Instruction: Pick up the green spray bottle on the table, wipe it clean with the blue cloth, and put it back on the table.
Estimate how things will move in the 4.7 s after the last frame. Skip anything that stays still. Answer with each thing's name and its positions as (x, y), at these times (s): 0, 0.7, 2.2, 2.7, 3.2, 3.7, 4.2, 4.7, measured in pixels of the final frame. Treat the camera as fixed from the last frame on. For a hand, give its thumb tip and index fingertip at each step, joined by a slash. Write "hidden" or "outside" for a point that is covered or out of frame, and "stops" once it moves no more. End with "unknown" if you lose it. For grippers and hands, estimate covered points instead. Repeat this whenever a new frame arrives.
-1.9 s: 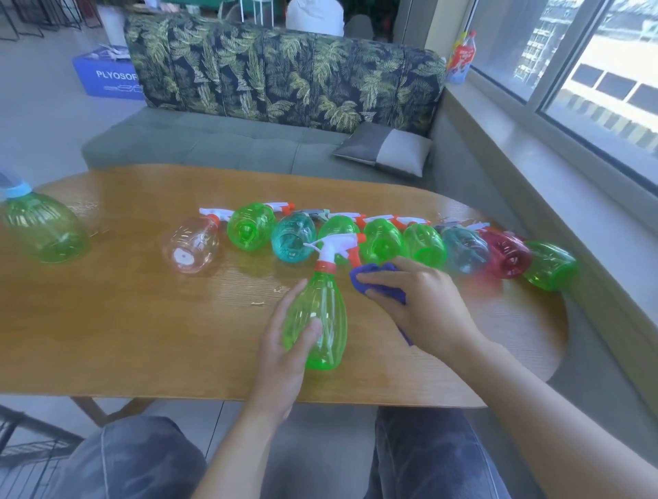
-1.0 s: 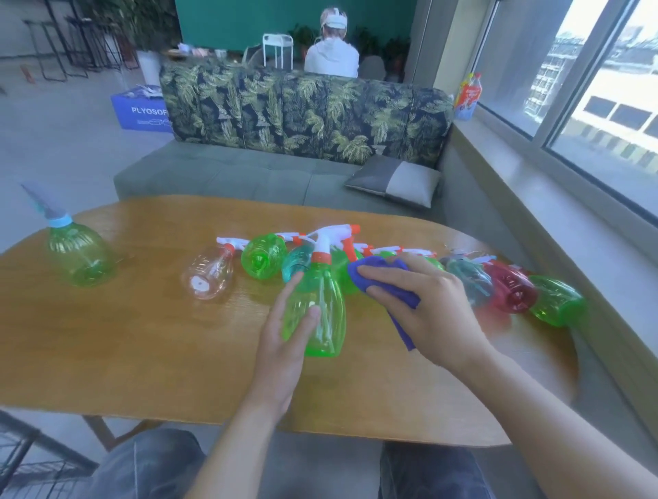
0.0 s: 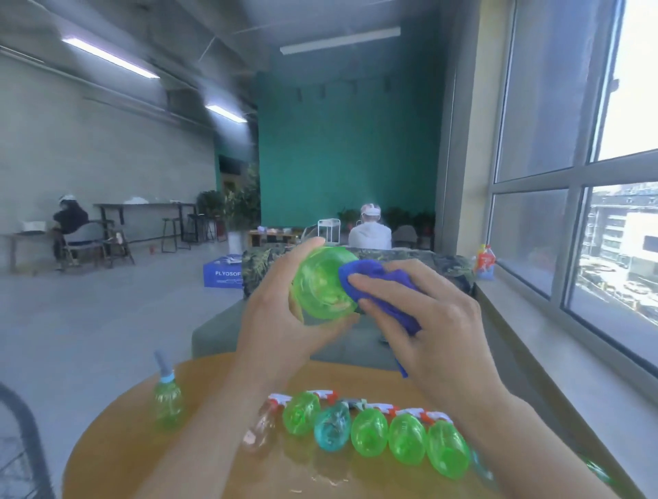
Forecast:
green spray bottle with white and orange trigger: (322, 282) (299, 246) (202, 286) (176, 363) (188, 412) (177, 422) (143, 420) (144, 420)
blue cloth: (380, 288) (356, 268) (276, 293) (238, 403) (234, 431) (245, 419) (239, 423) (267, 429)
left hand: (355, 313)/(321, 242) (333, 289)/(294, 195) (238, 321)/(193, 236) (184, 370)/(178, 341) (209, 445)/(186, 399) (196, 446)/(166, 412) (160, 441)/(126, 415) (166, 457)/(122, 438)
right hand: (373, 297)/(362, 275) (360, 291)/(335, 272) (258, 268)/(244, 253) (222, 378)/(213, 369) (226, 410)/(218, 403) (238, 407)/(230, 398) (234, 410)/(227, 401) (258, 414)/(251, 406)

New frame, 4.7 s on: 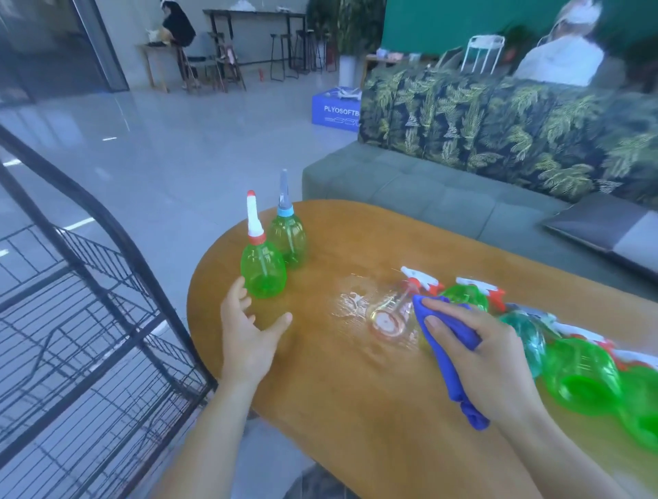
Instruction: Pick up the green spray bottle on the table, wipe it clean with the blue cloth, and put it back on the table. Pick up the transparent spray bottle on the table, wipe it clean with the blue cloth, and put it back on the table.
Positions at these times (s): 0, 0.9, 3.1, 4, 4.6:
blue cloth: (446, 345) (560, 413) (584, 484) (560, 462) outside
transparent pinkish spray bottle: (391, 314) (394, 318) (529, 494) (512, 493) (522, 486)
left hand: (290, 313)/(242, 277) (407, 337)/(378, 288) (492, 441)/(513, 414) (472, 426)/(512, 405) (541, 494)/(502, 401)
right hand: (429, 316)/(420, 301) (536, 378)/(532, 363) (592, 469)/(566, 419) (548, 451)/(527, 412) outside/(575, 475)

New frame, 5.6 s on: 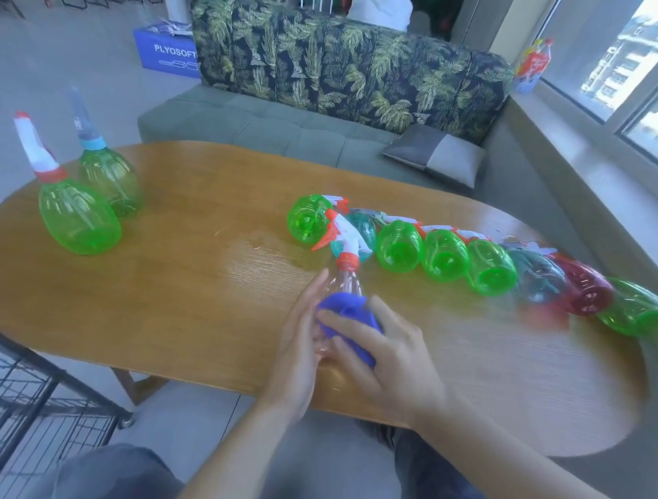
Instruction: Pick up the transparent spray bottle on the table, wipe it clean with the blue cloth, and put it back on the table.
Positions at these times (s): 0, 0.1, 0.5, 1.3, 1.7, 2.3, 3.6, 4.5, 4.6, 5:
blue cloth: (350, 317) (345, 340) (367, 284) (373, 290) (338, 352) (387, 337) (374, 283) (366, 304) (356, 312) (385, 336)
transparent pinkish spray bottle: (341, 298) (342, 303) (343, 320) (345, 325) (337, 307) (347, 312) (350, 322) (341, 324) (334, 322) (346, 321)
left hand: (318, 298)/(329, 269) (320, 297)/(328, 267) (321, 298)/(333, 266) (324, 299)/(339, 271) (311, 294)/(323, 267) (340, 306)/(328, 265) (328, 297)/(342, 273) (315, 292)/(337, 273) (313, 293)/(333, 272) (352, 307)/(335, 270)
right hand: (339, 329)/(324, 309) (333, 353)/(318, 336) (360, 273)/(351, 251) (368, 281)/(354, 263) (333, 363)/(317, 342) (390, 311)/(377, 290) (363, 270)/(358, 251) (357, 301)/(349, 280) (350, 317)/(341, 295) (385, 333)/(372, 311)

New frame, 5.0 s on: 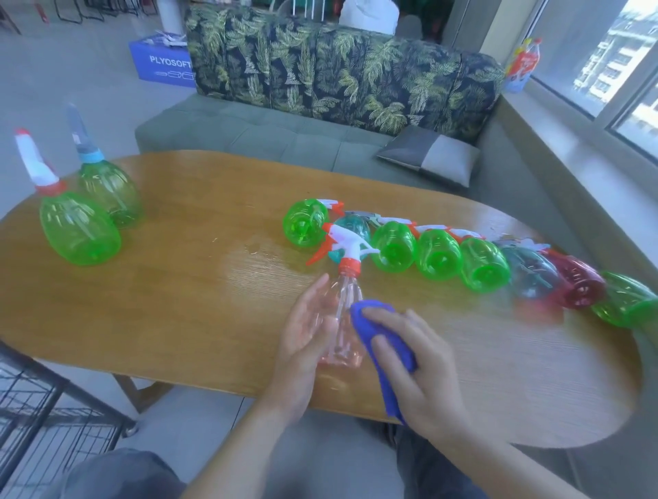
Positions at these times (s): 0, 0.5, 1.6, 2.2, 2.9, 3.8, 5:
blue cloth: (378, 334) (389, 328) (365, 325) (346, 348) (349, 318) (389, 335) (355, 338)
transparent pinkish spray bottle: (340, 321) (342, 312) (335, 307) (341, 307) (332, 314) (344, 313) (345, 307)
left hand: (345, 307)/(329, 272) (337, 305)/(324, 264) (319, 298)/(326, 266) (324, 298)/(328, 268) (317, 301)/(330, 270) (332, 305)/(325, 265) (327, 303)/(340, 274)
right hand: (378, 332)/(365, 311) (386, 309)/(390, 284) (366, 344)/(352, 318) (338, 365)/(327, 335) (342, 327)/(335, 302) (392, 310)/(380, 290) (351, 354)/(337, 330)

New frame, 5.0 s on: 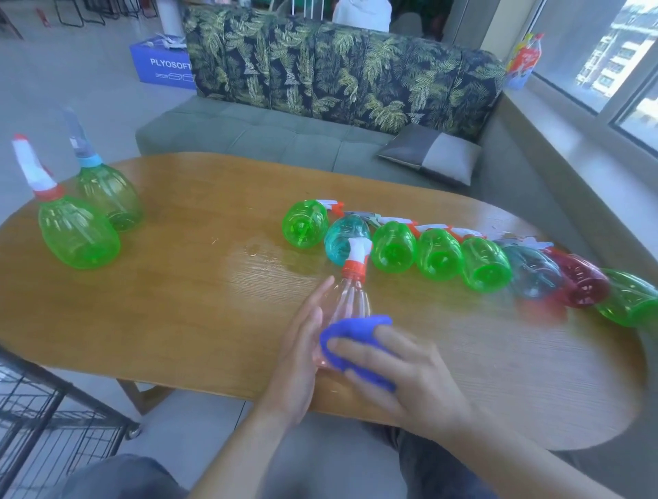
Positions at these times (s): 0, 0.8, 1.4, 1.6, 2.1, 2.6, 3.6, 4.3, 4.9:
blue cloth: (355, 341) (362, 321) (342, 347) (345, 362) (395, 331) (381, 290) (361, 286) (376, 288) (341, 357)
transparent pinkish spray bottle: (345, 309) (337, 323) (340, 310) (341, 316) (345, 316) (347, 320) (341, 324) (346, 321) (340, 312)
left hand: (327, 305)/(339, 276) (322, 304)/(332, 275) (311, 297)/(330, 276) (323, 294)/(332, 273) (342, 311)/(325, 270) (330, 306)/(335, 271) (326, 298)/(334, 272) (321, 299)/(335, 275) (317, 299)/(332, 275)
right hand: (351, 357)/(336, 333) (362, 328)/(346, 307) (330, 365)/(318, 342) (336, 384)/(319, 358) (395, 308)/(398, 280) (382, 271)/(372, 254) (354, 276)/(346, 259) (369, 277)/(360, 259) (332, 376)/(318, 352)

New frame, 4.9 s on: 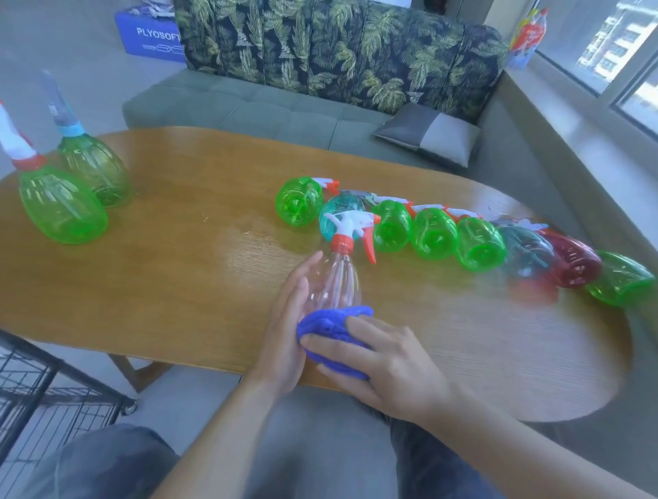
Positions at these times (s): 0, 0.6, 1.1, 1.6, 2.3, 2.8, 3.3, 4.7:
blue cloth: (333, 331) (385, 322) (369, 261) (334, 332) (333, 321) (346, 275) (375, 312) (344, 290)
left hand: (309, 275)/(325, 251) (333, 285)/(315, 244) (320, 275)/(323, 247) (313, 272)/(321, 247) (312, 272)/(322, 247) (310, 266)/(318, 244) (322, 271)/(319, 244) (313, 267)/(321, 245)
right hand: (324, 350)/(310, 326) (385, 297)/(374, 278) (363, 251)/(357, 229) (326, 353)/(309, 332) (323, 340)/(308, 317) (337, 276)/(326, 258) (370, 313)/(359, 293) (341, 310)/(330, 283)

